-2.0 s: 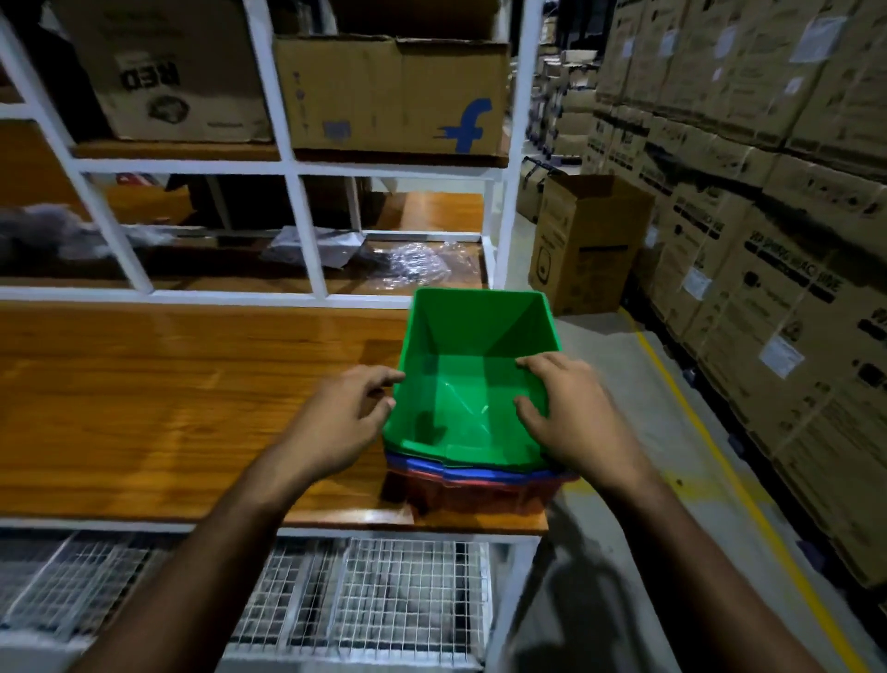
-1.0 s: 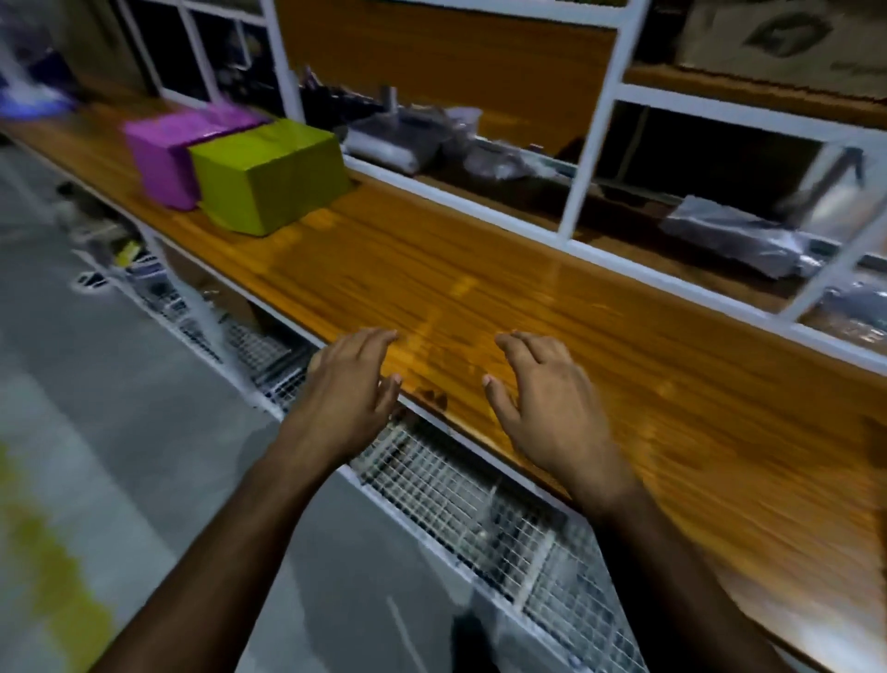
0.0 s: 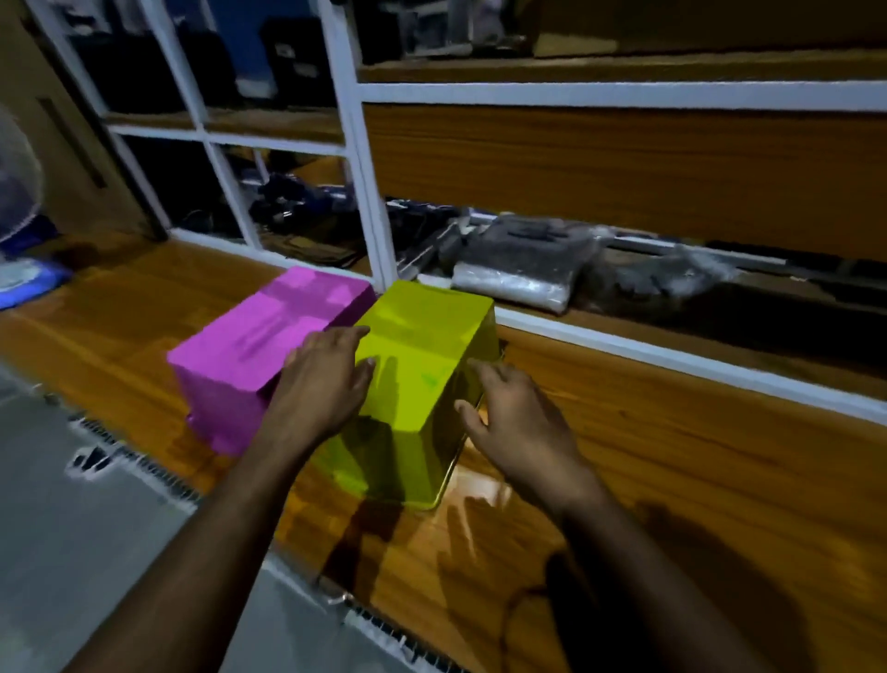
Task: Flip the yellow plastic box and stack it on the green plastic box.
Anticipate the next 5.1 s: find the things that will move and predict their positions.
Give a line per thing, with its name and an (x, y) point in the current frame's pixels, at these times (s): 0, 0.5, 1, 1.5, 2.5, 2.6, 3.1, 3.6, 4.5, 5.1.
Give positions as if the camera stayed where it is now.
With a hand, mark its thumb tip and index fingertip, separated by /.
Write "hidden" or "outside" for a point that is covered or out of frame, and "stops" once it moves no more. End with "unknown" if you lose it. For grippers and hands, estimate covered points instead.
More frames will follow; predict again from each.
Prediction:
yellow plastic box: (412, 389) (399, 387) (485, 412) (544, 437) (514, 426) (512, 426) (469, 420) (473, 412) (487, 434) outside
left hand: (370, 362)/(361, 331) (347, 330)/(350, 328) (420, 360)/(426, 346) (461, 424)/(469, 409) (463, 378)/(465, 354) (461, 359)/(462, 338) (492, 346)/(477, 337) (426, 340)/(435, 328) (409, 380)/(425, 369) (695, 526)/(742, 523)
right hand: (459, 398)/(469, 357) (443, 360)/(461, 362) (530, 364)/(548, 352) (511, 357)/(540, 327) (550, 374)/(563, 361) (549, 374)/(560, 363) (513, 382)/(495, 349) (551, 450)/(549, 438) (580, 444)/(567, 428) outside

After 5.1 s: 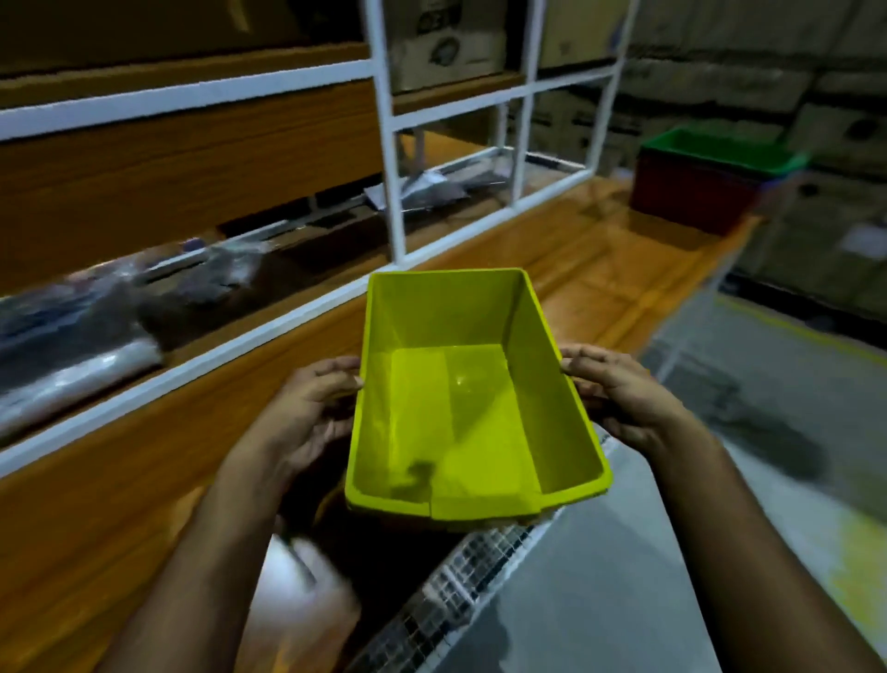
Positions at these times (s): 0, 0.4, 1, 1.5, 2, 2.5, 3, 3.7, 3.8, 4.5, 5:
yellow plastic box: (464, 400) (689, 334) (815, 215) (805, 126) (761, 99) (736, 126) (722, 149) (727, 149) (726, 150) (726, 150) hidden
left hand: (362, 386)/(375, 363) (601, 297)/(612, 284) (760, 175)/(764, 168) (750, 93)/(762, 90) (727, 85)/(729, 82) (716, 116)/(717, 112) (702, 152)/(693, 148) (715, 154)/(706, 148) (722, 150)/(715, 143) (693, 255)/(667, 248) (540, 407)/(501, 403)
right hand: (557, 366)/(543, 355) (800, 317)/(783, 304) outside (877, 97)/(852, 100) (787, 69)/(765, 74) (743, 103)/(732, 103) (738, 129)/(726, 131) (736, 131)/(725, 129) (740, 126)/(729, 121) (699, 222)/(670, 209) (548, 347)/(507, 334)

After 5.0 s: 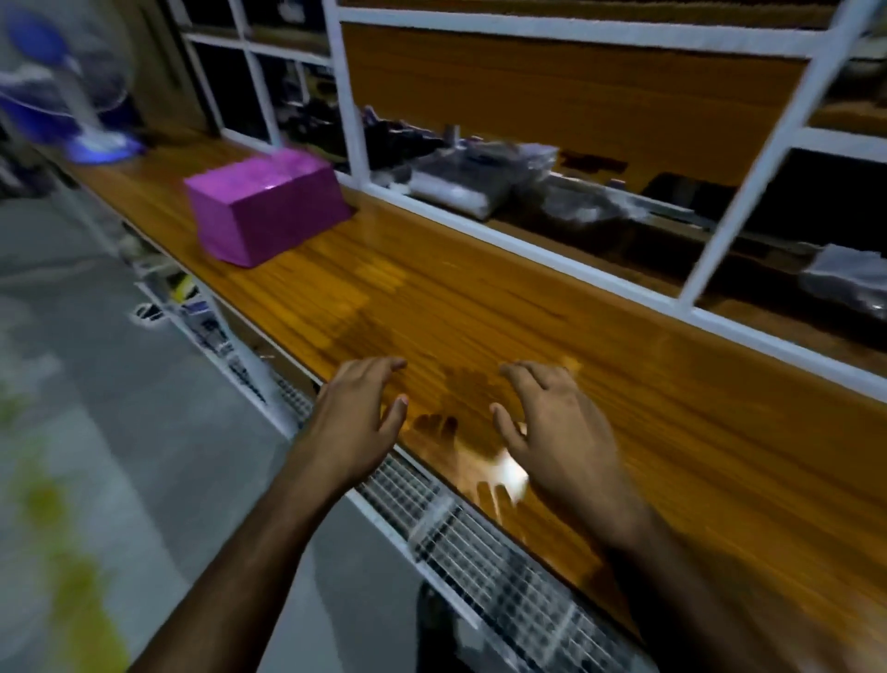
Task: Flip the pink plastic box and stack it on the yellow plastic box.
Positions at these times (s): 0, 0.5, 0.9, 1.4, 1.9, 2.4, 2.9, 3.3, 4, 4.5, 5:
pink plastic box: (266, 204) (266, 204) (266, 204) (270, 208) (298, 202) (305, 201) (319, 219) (301, 204) (308, 218) (316, 229) (310, 230)
left hand: (405, 392)/(403, 355) (272, 215)/(274, 204) (233, 164)/(242, 163) (242, 175)/(253, 166) (264, 183)/(285, 182) (265, 149)/(294, 155) (275, 190)/(292, 173) (277, 168)/(287, 156) (253, 162)/(270, 168) (268, 192)/(278, 191) (265, 191)/(284, 190)
right hand: (492, 402)/(503, 360) (325, 221)/(332, 200) (274, 183)/(293, 182) (273, 182)/(293, 190) (281, 154)/(310, 153) (314, 173)/(342, 173) (324, 179)/(349, 172) (311, 163)/(318, 158) (333, 227)/(349, 214) (341, 216)/(360, 206) (332, 222)/(334, 216)

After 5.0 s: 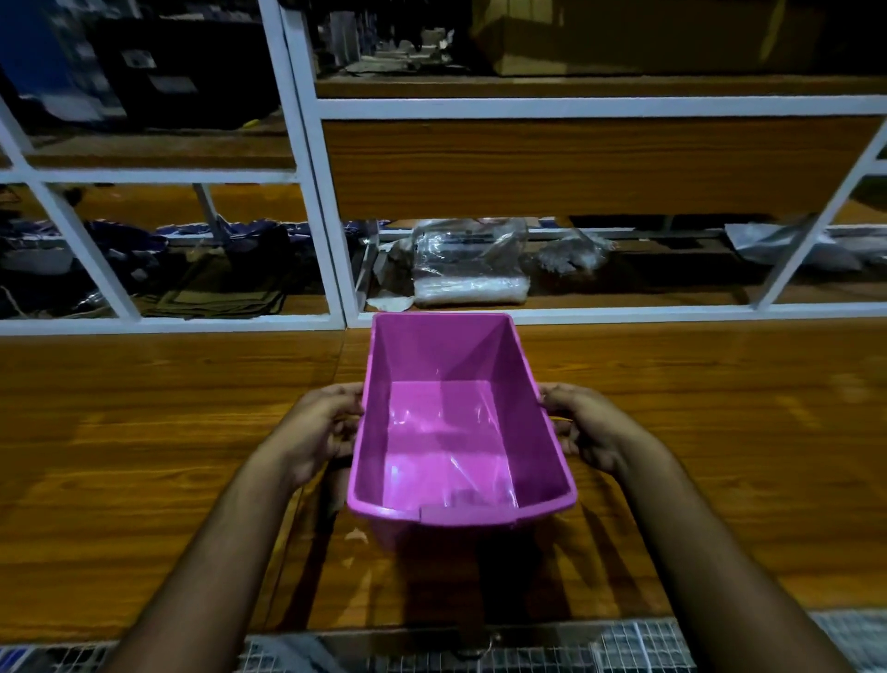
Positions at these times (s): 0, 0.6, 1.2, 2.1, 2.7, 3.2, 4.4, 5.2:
pink plastic box: (452, 427) (617, 487) outside outside outside outside outside outside
left hand: (362, 413)/(384, 394) (514, 442)/(535, 413) outside outside outside outside outside outside
right hand: (536, 402)/(518, 391) (746, 503)/(724, 476) outside unknown

